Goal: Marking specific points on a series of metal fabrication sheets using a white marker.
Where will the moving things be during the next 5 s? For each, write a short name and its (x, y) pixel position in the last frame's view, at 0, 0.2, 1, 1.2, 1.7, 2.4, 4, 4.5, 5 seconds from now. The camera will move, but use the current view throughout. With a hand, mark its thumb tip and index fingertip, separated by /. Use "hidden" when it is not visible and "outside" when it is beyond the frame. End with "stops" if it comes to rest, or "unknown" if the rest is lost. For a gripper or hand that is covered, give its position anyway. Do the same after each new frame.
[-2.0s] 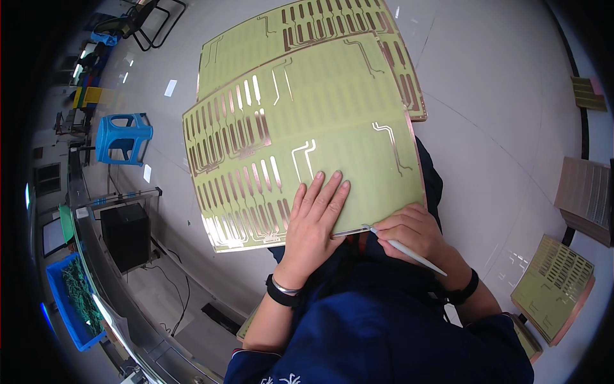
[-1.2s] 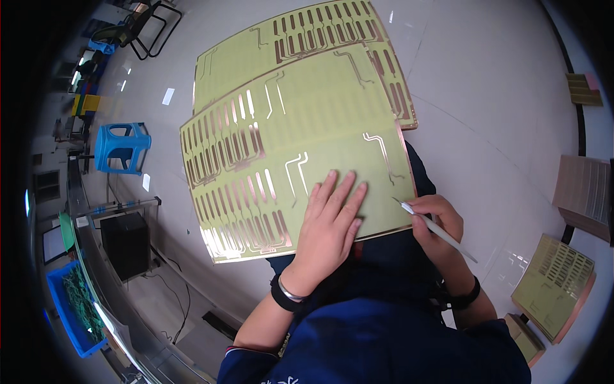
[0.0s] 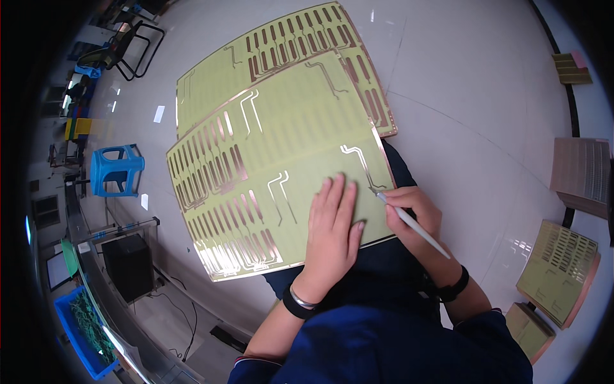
white pen-shaped craft knife: (411, 222) (424, 216) (427, 217) (439, 214) (422, 222) (411, 219) stops
green sheet with copper traces: (272, 169) (272, 169) (272, 169) (274, 171) (285, 195) (283, 188) hidden hidden (283, 187)
left hand: (366, 225)/(364, 190) (395, 262)/(407, 232) (374, 261)/(392, 237) (370, 263)/(391, 225) (362, 284)/(386, 269) (361, 258)/(376, 232) unknown
right hand: (385, 207)/(390, 201) (403, 206)/(406, 200) (406, 203)/(410, 196) (420, 197)/(423, 191) (400, 206)/(405, 198) (389, 201)/(395, 195) stops

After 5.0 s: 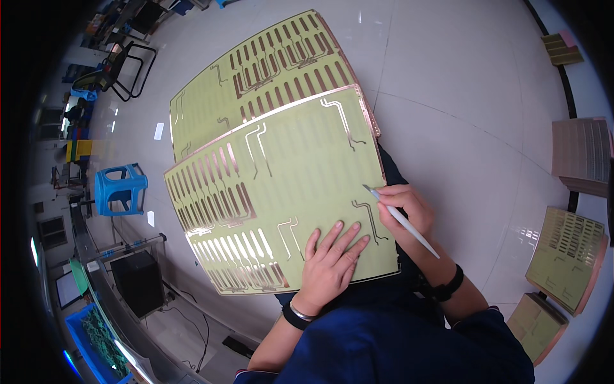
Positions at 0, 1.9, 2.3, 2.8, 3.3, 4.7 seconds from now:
white pen-shaped craft knife: (402, 220) (392, 213) (391, 219) (389, 219) (390, 219) (422, 174)
right hand: (378, 203)/(384, 199) (369, 199)/(374, 195) (366, 206)/(370, 202) (364, 205)/(368, 202) (367, 204)/(370, 201) (407, 156)/(398, 129)

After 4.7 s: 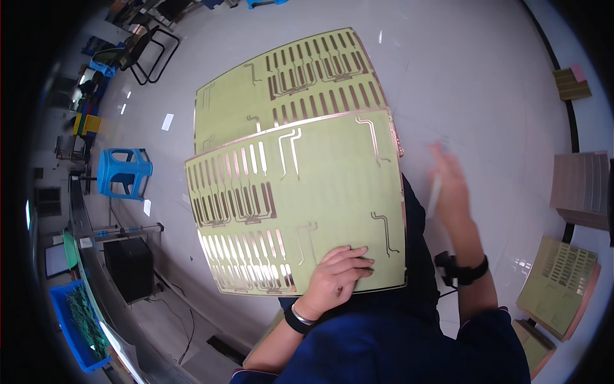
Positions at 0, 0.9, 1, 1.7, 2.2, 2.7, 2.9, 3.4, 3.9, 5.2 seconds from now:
white pen-shaped craft knife: (435, 194) (365, 225) (365, 226) (360, 228) (381, 215) (378, 212) (376, 214) (368, 204) (362, 206) (372, 195)
green sheet with copper traces: (295, 206) (290, 218) (289, 217) (289, 216) (290, 213) hidden hidden hidden (289, 215) hidden
left hand: (351, 273)/(367, 273) (333, 242)/(338, 215) stops
right hand: (422, 177)/(418, 151) (350, 217)/(340, 207) (349, 218)/(341, 207) (348, 218)/(340, 207) (364, 203)/(359, 192) (363, 199)/(358, 190) (358, 202)/(352, 191) (350, 194)/(342, 183) (344, 197)/(336, 185) (355, 184)/(349, 173)

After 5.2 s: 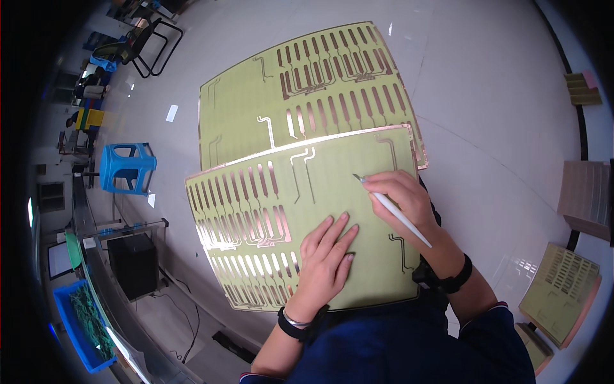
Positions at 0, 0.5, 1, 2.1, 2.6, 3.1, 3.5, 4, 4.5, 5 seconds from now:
white pen-shaped craft knife: (393, 209) (393, 206) hidden (379, 200) (393, 187) (395, 181) (394, 180) (372, 210) (399, 170) (367, 172)

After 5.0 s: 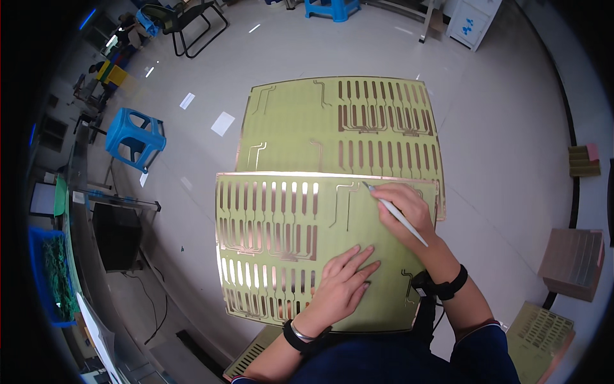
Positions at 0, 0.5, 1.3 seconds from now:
white pen-shaped craft knife: (397, 214) (397, 212) (368, 209)
right hand: (382, 203)/(378, 193) (382, 202)/(379, 190) (351, 202)/(345, 192)

